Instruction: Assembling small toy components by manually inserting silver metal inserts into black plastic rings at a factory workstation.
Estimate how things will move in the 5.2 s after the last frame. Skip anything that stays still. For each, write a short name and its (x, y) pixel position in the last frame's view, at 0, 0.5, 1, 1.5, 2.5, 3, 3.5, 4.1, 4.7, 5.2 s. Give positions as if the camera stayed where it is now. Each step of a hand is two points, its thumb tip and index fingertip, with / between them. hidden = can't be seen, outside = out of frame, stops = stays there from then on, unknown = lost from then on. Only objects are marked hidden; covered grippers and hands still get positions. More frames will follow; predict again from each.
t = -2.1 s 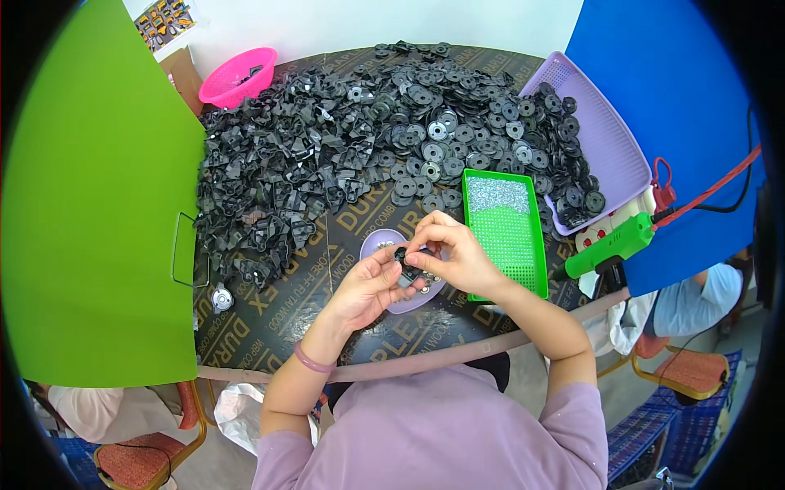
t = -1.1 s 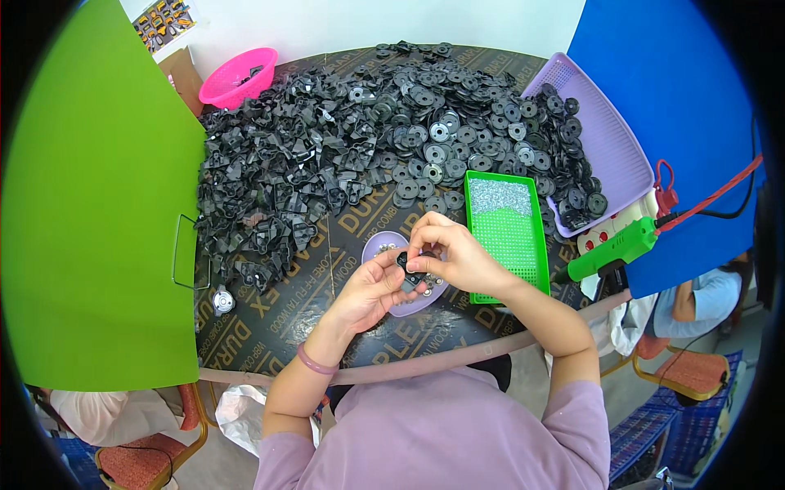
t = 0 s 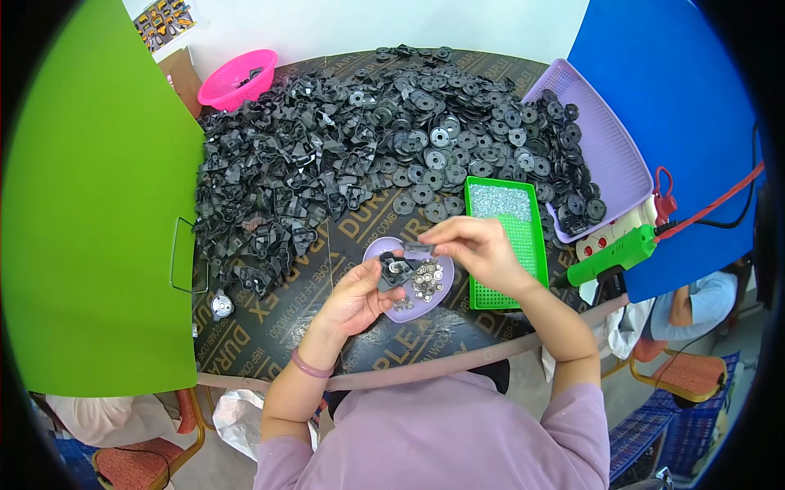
black plastic housing: (394, 271) (394, 300) (340, 317) (212, 337) hidden hidden hidden hidden hidden hidden
black plastic disc: (418, 247) (408, 293) (330, 311) (207, 335) (203, 327) stops
black plastic housing: hidden hidden hidden hidden (297, 215) (383, 266) (403, 283) (397, 276) (391, 276) (396, 297)
silver metal insert: hidden hidden hidden hidden hidden (418, 250) (405, 282) (398, 272) (393, 272) hidden
black plastic disc: hidden hidden hidden hidden hidden hidden hidden hidden (417, 229) (411, 292)
left hand: (370, 260)/(397, 254) (387, 277)/(412, 276) (332, 313)/(329, 299) (205, 329)/(188, 328) (299, 219)/(297, 210) (355, 243)/(393, 242) (373, 260)/(413, 260) (372, 263)/(402, 257) (369, 262)/(398, 257) (392, 279)/(417, 275)
right hand: (437, 250)/(431, 242) (435, 306)/(426, 293) (421, 313)/(408, 300) (402, 298)/(392, 285) (413, 275)/(404, 270) (423, 258)/(425, 252) (420, 295)/(414, 283) (433, 244)/(427, 227) (433, 235)/(429, 228) (443, 304)/(436, 293)

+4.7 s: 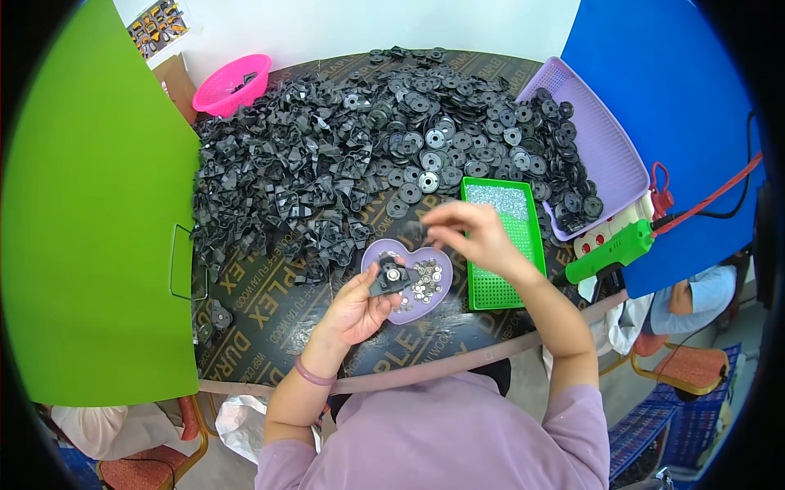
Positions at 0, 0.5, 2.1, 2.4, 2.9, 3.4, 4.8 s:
black plastic housing: (391, 278) (396, 300) (222, 354) hidden hidden hidden hidden
black plastic disc: (416, 232) (411, 294) (214, 350) stops
black plastic housing: hidden hidden hidden (204, 240) (292, 233) (382, 268) (365, 259)
silver metal insert: hidden hidden hidden hidden (420, 259) (419, 261) (364, 259)
left hand: (368, 265)/(398, 259) (392, 282)/(417, 277) (210, 333)/(195, 329) (213, 256)/(205, 245) (261, 230)/(271, 226) (357, 259)/(372, 241) (330, 253)/(373, 240)
right hand: (432, 236)/(428, 230) (444, 306)/(436, 294) (421, 291)/(406, 284) (427, 283)/(416, 279) (432, 264)/(422, 254) (426, 260)/(425, 256) (417, 192)/(422, 195)

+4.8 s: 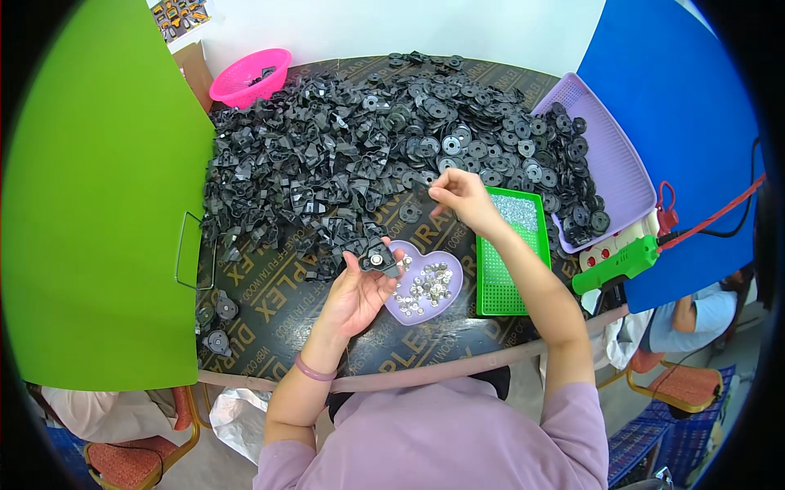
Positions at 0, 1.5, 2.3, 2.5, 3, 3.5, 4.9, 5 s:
black plastic housing: (377, 258) (388, 271) (369, 291) (278, 336) hidden hidden hidden hidden
black plastic disc: (426, 195) (402, 275) (364, 283) (276, 327) (231, 307) hidden hidden hidden
black plastic housing: hidden hidden hidden hidden hidden (231, 238) (397, 257) (397, 258)
silver metal insert: hidden hidden hidden hidden hidden (425, 269) (397, 257) (397, 258)
left hand: (343, 251)/(386, 240) (384, 293)/(393, 254) (363, 292)/(363, 266) (276, 329)/(276, 308) (227, 302)/(221, 285) (245, 249)/(221, 223) (363, 249)/(390, 242) (363, 249)/(390, 242)
right hand: (430, 196)/(435, 199) (423, 300)/(418, 285) (439, 319)/(431, 295) (468, 302)/(467, 275) (443, 301)/(427, 280) (433, 271)/(431, 265) (416, 223)/(402, 209) (418, 223)/(405, 212)

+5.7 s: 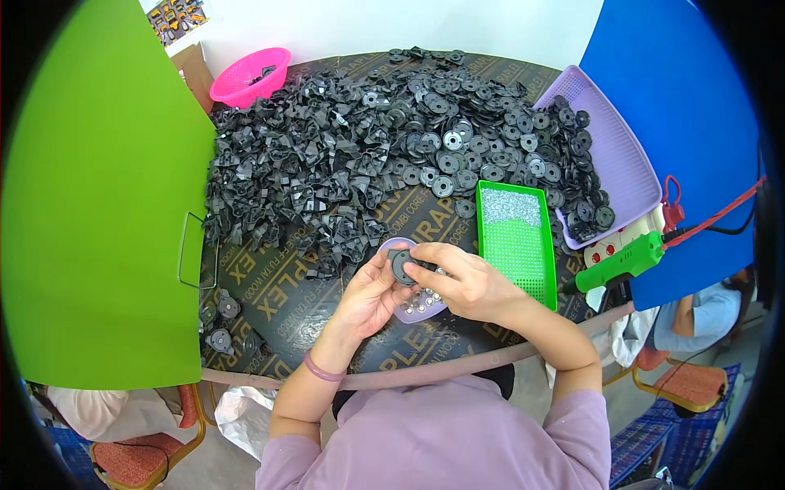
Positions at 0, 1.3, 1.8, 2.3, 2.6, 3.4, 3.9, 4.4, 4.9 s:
black plastic disc: (406, 267) hidden hidden (226, 254) stops
black plastic housing: hidden hidden (234, 215) (420, 258) (421, 264) (393, 248) (404, 253) (409, 255) (403, 263)
silver metal insert: hidden hidden (435, 251) (429, 254) (425, 256) (393, 244) (405, 250) hidden hidden
black plastic disc: hidden hidden hidden (446, 187) (446, 187) (441, 183) (428, 230) (424, 256) (410, 261)
left hand: (388, 264)/(403, 245) (227, 248)/(212, 237) (242, 213)/(235, 206) (403, 267)/(408, 240) (409, 271)/(412, 249) (371, 248)/(381, 230) (388, 261)/(390, 238) (420, 285)/(395, 239) (421, 293)/(392, 248)
right hand: (438, 282)/(410, 265) (432, 292)/(421, 281) (442, 252)/(441, 248) (428, 266)/(429, 259) (429, 260)/(427, 251) (443, 192)/(443, 186) (451, 237)/(441, 227) (410, 275)/(423, 234) (403, 287)/(411, 248)

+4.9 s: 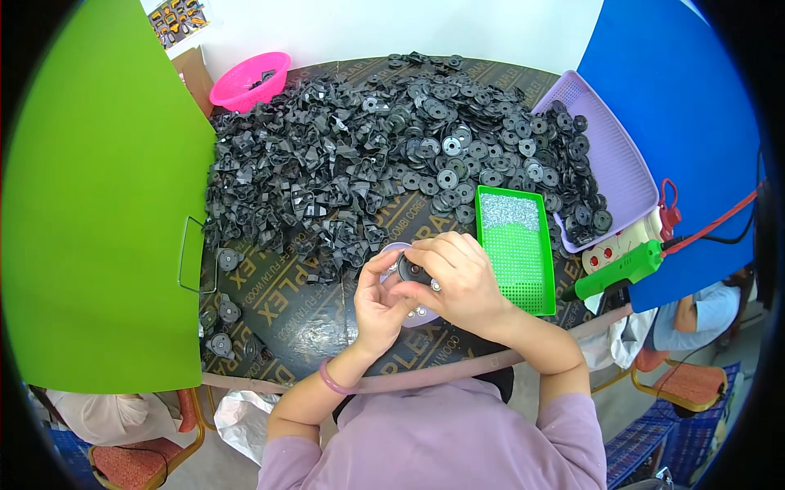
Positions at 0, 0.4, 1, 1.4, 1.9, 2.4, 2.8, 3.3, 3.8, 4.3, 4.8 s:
black plastic housing: (405, 268) (369, 293) (253, 285) hidden hidden hidden hidden hidden hidden hidden hidden
black plastic disc: (413, 267) (363, 290) (249, 280) (241, 280) stops
black plastic housing: hidden hidden hidden hidden (232, 199) (395, 257) (412, 265) (393, 256) (397, 258) (402, 268) (387, 263)
silver metal insert: hidden hidden hidden hidden hidden (417, 262) (418, 263) (393, 252) (397, 255) (391, 258) (384, 261)
black plastic disc: hidden hidden hidden hidden hidden hidden hidden (445, 179) (430, 194) (417, 257) hidden
left hand: (423, 298)/(394, 253) (367, 294)/(366, 266) (251, 279)/(247, 266) (233, 238)/(222, 226) (240, 211)/(228, 196) (363, 231)/(408, 228) (387, 242)/(427, 239) (378, 247)/(404, 230) (379, 247)/(393, 235) (388, 254)/(404, 240) (362, 252)/(378, 236)
right hand: (405, 292)/(413, 254) (411, 329)/(381, 286) (435, 319)/(418, 293) (438, 299)/(424, 282) (430, 271)/(431, 265) (423, 265)/(425, 263) (424, 262)/(429, 252) (447, 188)/(453, 173) (443, 195)/(438, 195) (437, 282)/(432, 269) (677, 367)/(667, 370)

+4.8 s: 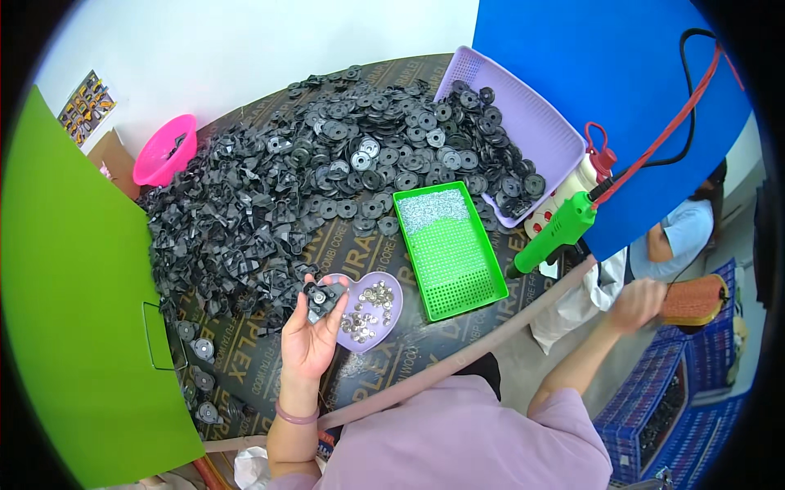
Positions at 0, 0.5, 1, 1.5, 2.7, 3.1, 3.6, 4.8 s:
black plastic housing: (321, 298) (321, 295) (306, 294) (308, 287) (348, 317) (326, 318) (242, 367) hidden
silver metal insert: (319, 296) (318, 293) (305, 293) (306, 285) hidden hidden hidden hidden
black plastic disc: hidden hidden hidden (360, 204) (344, 310) (320, 314) (237, 363) (215, 364)
left hand: (296, 295)/(306, 275) (297, 291)/(306, 273) (285, 290)/(296, 273) (286, 284)/(301, 268) (329, 310)/(347, 283) (326, 317)/(325, 289) (236, 361)/(224, 350) (281, 291)/(276, 260)
right hand: (661, 303)/(651, 311) (613, 229)/(617, 222) (642, 275)/(658, 280) (370, 212)/(362, 202) (377, 312)/(352, 304) (376, 335)/(350, 319) (383, 320)/(365, 309) (374, 298)/(370, 295)

